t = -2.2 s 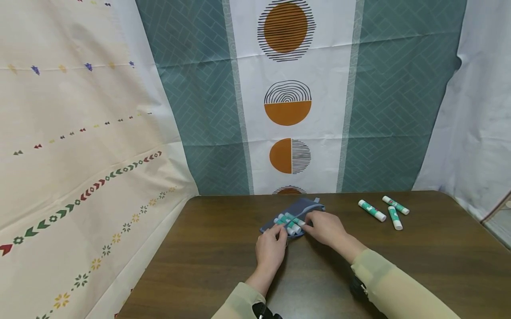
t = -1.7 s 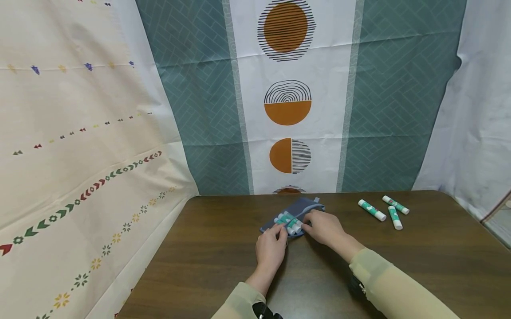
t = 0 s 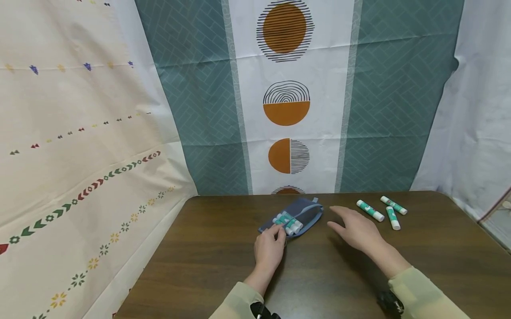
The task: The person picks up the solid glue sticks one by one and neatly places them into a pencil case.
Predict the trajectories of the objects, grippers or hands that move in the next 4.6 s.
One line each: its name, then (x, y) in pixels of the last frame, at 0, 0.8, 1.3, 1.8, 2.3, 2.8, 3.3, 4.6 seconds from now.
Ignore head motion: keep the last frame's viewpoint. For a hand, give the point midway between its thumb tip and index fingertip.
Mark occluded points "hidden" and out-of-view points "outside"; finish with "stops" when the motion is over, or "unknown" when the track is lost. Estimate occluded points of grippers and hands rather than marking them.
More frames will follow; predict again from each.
right hand: (327, 216) (350, 214) (366, 210) (382, 208) (394, 213) (399, 216) (396, 220) (400, 230)

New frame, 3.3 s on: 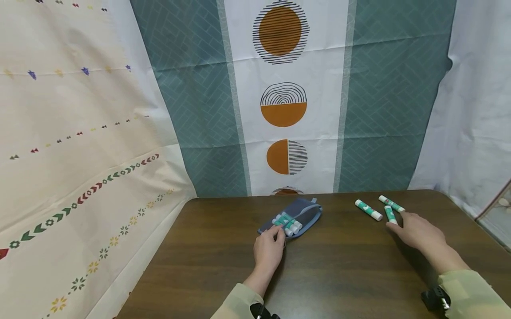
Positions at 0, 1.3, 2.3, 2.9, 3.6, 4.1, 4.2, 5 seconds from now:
green and white glue stick: (391, 216) (393, 216) (393, 215) (396, 213) (391, 210) (376, 204) (372, 205) (346, 214)
right hand: (394, 219) (398, 229) (402, 229) (404, 227) (397, 215) (384, 212) (381, 213) (355, 220)

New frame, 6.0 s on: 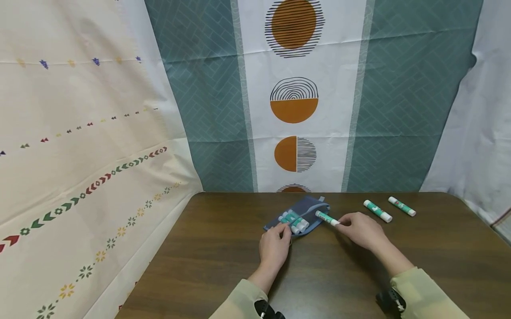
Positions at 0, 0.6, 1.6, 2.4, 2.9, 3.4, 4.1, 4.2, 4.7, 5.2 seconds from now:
green and white glue stick: (328, 219) (316, 217) (305, 216) stops
right hand: (335, 226) (322, 224) (312, 223) (309, 222) (313, 222) (331, 218) (363, 212) (366, 211) (377, 211) (383, 213)

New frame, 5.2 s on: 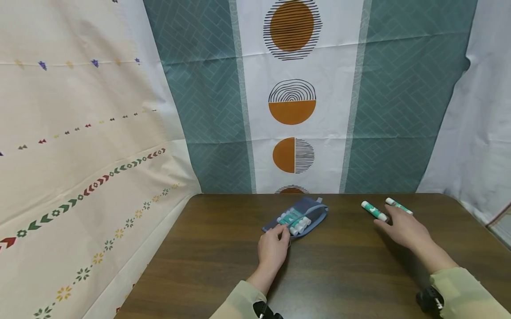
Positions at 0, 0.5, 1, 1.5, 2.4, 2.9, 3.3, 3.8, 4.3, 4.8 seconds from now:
green and white glue stick: (374, 211) (374, 211) (374, 211) (374, 211) (376, 212) (370, 209) (364, 205) (354, 207) (346, 210) (337, 216)
right hand: (380, 214) (380, 216) (381, 218) (381, 220) (385, 225) (379, 220) (372, 214) (363, 216) (355, 219) (345, 225)

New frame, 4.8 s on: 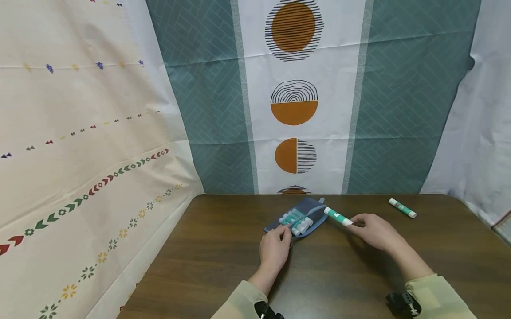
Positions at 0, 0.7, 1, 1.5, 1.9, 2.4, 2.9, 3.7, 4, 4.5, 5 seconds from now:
green and white glue stick: (339, 217) (327, 221) (323, 219) (318, 216) (314, 215) (310, 213) stops
right hand: (347, 226) (335, 229) (332, 228) (326, 223) (321, 221) (316, 219) (315, 220) (315, 220) (316, 221) (327, 221) (348, 216)

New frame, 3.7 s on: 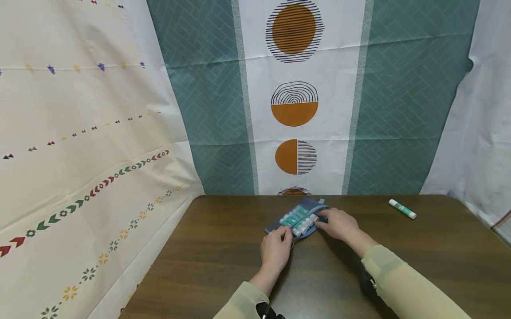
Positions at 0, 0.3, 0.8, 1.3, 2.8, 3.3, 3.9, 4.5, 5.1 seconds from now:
right hand: (315, 220) (316, 222) (327, 222) (349, 216) (410, 211) (411, 212) (411, 216) stops

